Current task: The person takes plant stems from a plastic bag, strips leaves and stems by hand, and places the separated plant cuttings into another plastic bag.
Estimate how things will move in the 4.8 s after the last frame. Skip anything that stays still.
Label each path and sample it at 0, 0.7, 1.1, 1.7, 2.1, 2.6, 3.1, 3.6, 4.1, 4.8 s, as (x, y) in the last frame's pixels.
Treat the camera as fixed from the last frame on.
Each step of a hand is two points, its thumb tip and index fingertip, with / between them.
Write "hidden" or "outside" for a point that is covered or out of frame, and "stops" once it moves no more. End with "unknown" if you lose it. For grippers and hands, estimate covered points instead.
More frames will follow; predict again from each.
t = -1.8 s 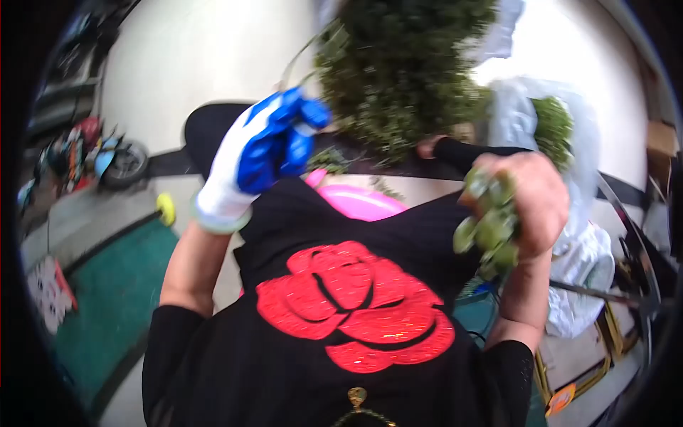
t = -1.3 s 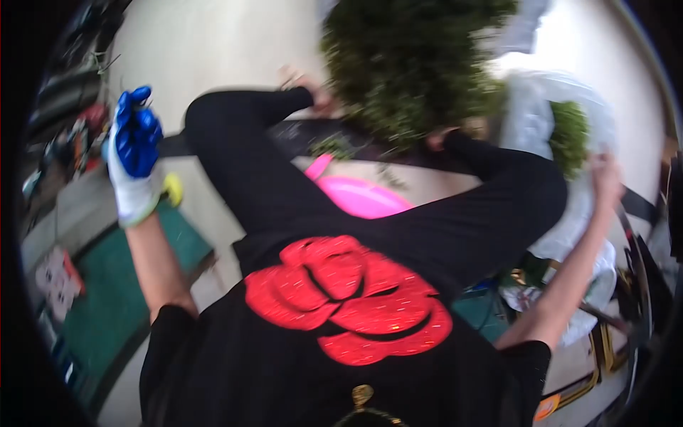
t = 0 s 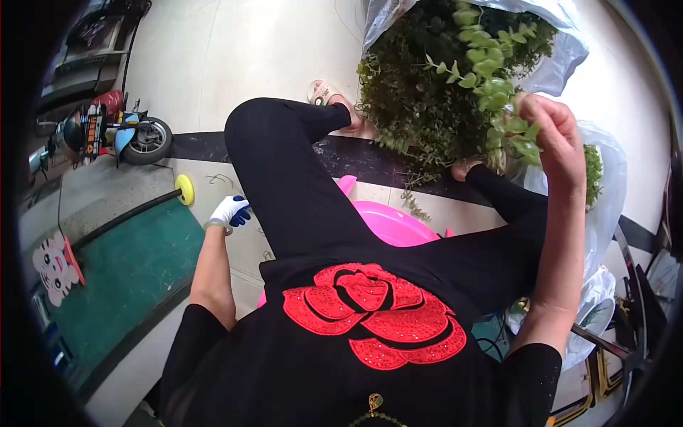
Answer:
leafy green plant stem: (493, 85) (508, 181) (513, 175) (474, 222) (438, 240) (453, 200) (441, 215) (400, 120) (420, 188) (460, 210)
left hand: (248, 199)/(247, 209) (374, 204)/(397, 163) (489, 192)/(504, 168) (451, 224)/(461, 196) (452, 250)/(455, 231) (442, 174)/(464, 167) (429, 160)/(446, 184) (345, 98)/(381, 73) (411, 73)/(471, 81) (220, 132)/(262, 119)
right hand: (526, 105)/(512, 120) (536, 218)/(504, 225) (504, 196)/(487, 187) (489, 232)/(488, 192) (519, 185)/(531, 184) (517, 172)/(502, 154) (453, 225)/(451, 240) (555, 207)/(540, 189) (419, 217)/(434, 173) (453, 218)/(451, 223)

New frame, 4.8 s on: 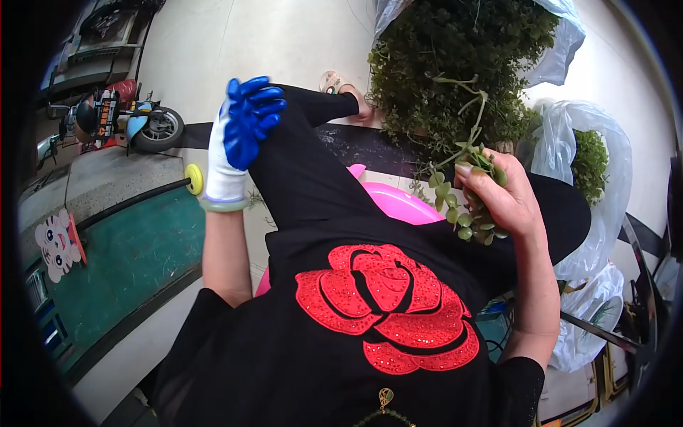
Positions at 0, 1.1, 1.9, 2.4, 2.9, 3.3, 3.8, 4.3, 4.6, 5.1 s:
leafy green plant stem: (467, 165) (450, 115) (533, 154) (590, 139) outside hidden hidden hidden hidden hidden
leafy green plant stem: hidden hidden hidden hidden hidden hidden (400, 76) (487, 80) (502, 135) (436, 177)
left hand: (238, 91)/(277, 84) (432, 103)/(433, 108) (542, 105)/(532, 110) (588, 48)/(582, 61) outside (220, 163)/(216, 169) (224, 165)/(227, 177) (403, 101)/(406, 53) (471, 158)/(471, 119) (422, 152)/(429, 144)
right hand: (461, 171)/(459, 180) (431, 157)/(446, 129) (519, 164)/(519, 179) (595, 166)/(587, 170) (591, 168)/(597, 154) (588, 143)/(594, 135) (399, 77)/(397, 82) (547, 86)/(541, 65) (564, 115)/(557, 94) (560, 157)/(575, 127)

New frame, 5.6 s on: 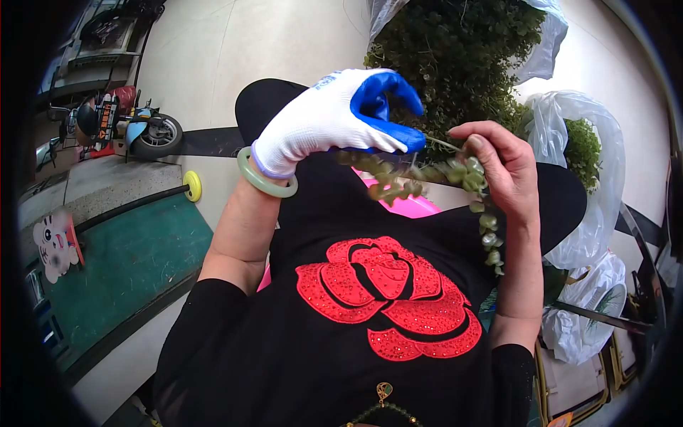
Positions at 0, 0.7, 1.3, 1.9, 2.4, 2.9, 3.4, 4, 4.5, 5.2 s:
leafy green plant stem: (438, 173) (420, 115) (459, 118) (422, 117) (401, 169) (425, 185) (377, 107) (430, 115) (415, 86) (461, 130)
left hand: (402, 150)/(410, 116) (389, 67)/(399, 73) (422, 50)/(445, 80) (405, 49)/(437, 65) (433, 121)/(451, 114) (421, 196)/(431, 182) (388, 36)/(406, 50) (425, 55)/(436, 62) outside/(442, 10) (419, 108)/(435, 93)
right hand: (470, 138)/(456, 131) (499, 153)/(496, 124) (582, 169)/(591, 140) (455, 143)/(430, 152) (441, 180)/(433, 161) (480, 180)/(480, 161) (578, 150)/(569, 140) (434, 98)/(434, 113) (495, 117)/(498, 77) (469, 162)/(467, 163)

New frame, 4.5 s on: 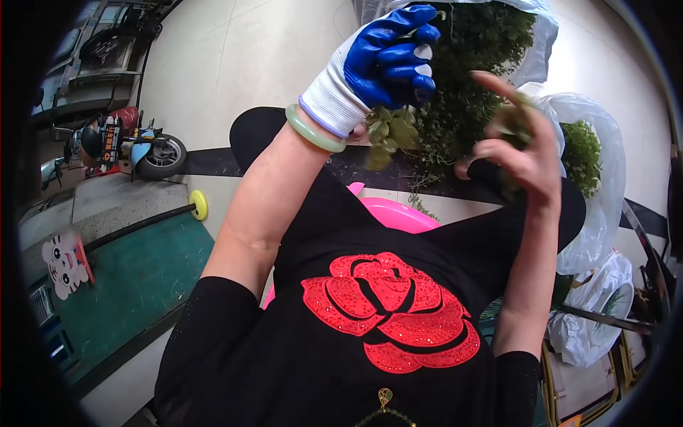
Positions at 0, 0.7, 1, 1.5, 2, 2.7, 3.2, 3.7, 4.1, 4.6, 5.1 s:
leafy green plant stem: (395, 117) (446, 156) (435, 155) (441, 169) (447, 143) (447, 156) (432, 159) (422, 124) (426, 150) (415, 130) (418, 103)
left hand: (413, 15)/(416, 36) (402, 138)/(419, 119) (401, 130)/(407, 124) (426, 162)/(437, 145) (433, 158)/(434, 155) (426, 175)/(418, 169) (423, 191)/(400, 186) (427, 124)/(413, 159) (431, 157)/(421, 168) (408, 92)/(417, 112) (421, 100)/(428, 99)
right hand: (479, 141)/(482, 97) (454, 187)/(453, 187) (489, 150)/(479, 150) (449, 175)/(449, 158) (462, 156)/(459, 142) (487, 149)/(485, 143) (453, 161)/(447, 146) (589, 121)/(582, 106) (443, 156)/(451, 147) (442, 122)/(436, 112) (428, 147)/(423, 144)

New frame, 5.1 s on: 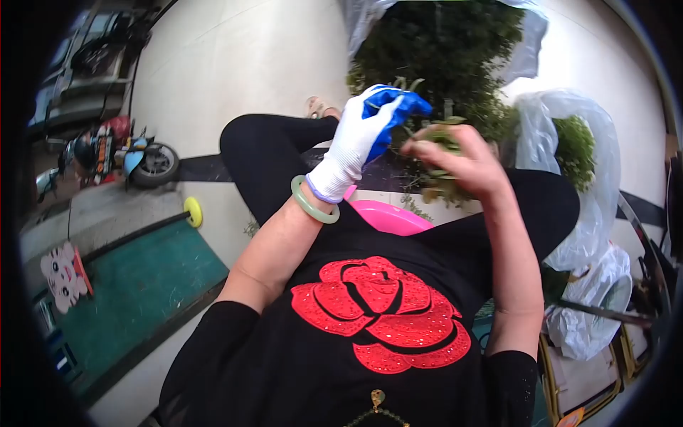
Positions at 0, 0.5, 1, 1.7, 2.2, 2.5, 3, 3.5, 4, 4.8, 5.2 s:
leafy green plant stem: (403, 107) (428, 38) (187, 107) hidden hidden hidden hidden hidden hidden hidden hidden
leafy green plant stem: hidden hidden hidden (422, 69) (477, 120) (432, 109) (435, 155) (419, 147) (410, 139) (403, 136) (400, 144)
left hand: (406, 103)/(413, 102) (416, 34)/(429, 39) (192, 106)/(198, 107) (163, 155)/(179, 164) (437, 108)/(452, 115) (404, 108)/(424, 111) (415, 130)/(428, 133) (401, 100)/(422, 108) (411, 106)/(418, 104) (401, 95)/(414, 96) (400, 140)/(405, 139)
right hand: (414, 152)/(410, 148) (530, 239)/(538, 219) (586, 172)/(593, 159) (444, 67)/(441, 69) (442, 163)/(451, 158) (437, 197)/(444, 171) (559, 188)/(562, 127) (417, 174)/(406, 152) (436, 146)/(410, 128) (388, 174)/(388, 172) (405, 163)/(418, 163)

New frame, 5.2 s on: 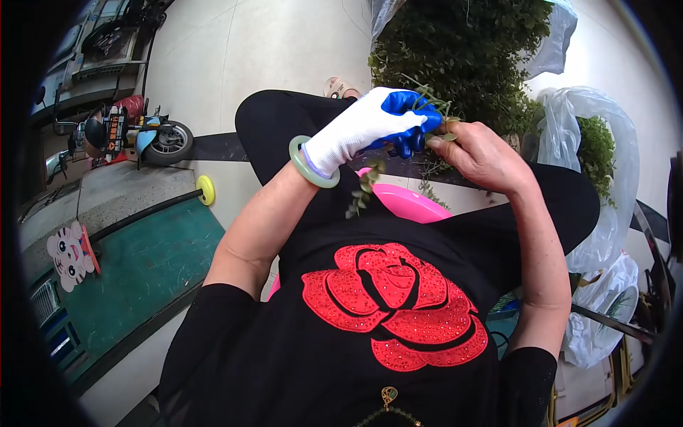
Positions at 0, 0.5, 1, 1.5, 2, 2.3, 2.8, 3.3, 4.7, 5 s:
leafy green plant stem: (429, 126) (424, 149) (434, 161) (372, 119) (456, 133) (421, 99) (434, 95) (448, 93) (441, 178) (440, 204)
left hand: (430, 122)/(434, 121) (425, 139)/(429, 177) (425, 166)/(399, 201) (385, 75)/(400, 107) (435, 134)/(407, 184) (340, 84)/(358, 120) (433, 202)/(430, 207) (292, 98)/(311, 83) (433, 164)/(435, 165) (441, 190)/(430, 225)
right hand: (434, 146)/(446, 148) (458, 187)/(462, 187) (464, 197)/(465, 195) (525, 149)/(511, 161) (448, 235)/(444, 229) (503, 239)/(496, 241) (451, 103)/(456, 89) (474, 139)/(483, 121) (445, 187)/(443, 121) (455, 179)/(463, 159)

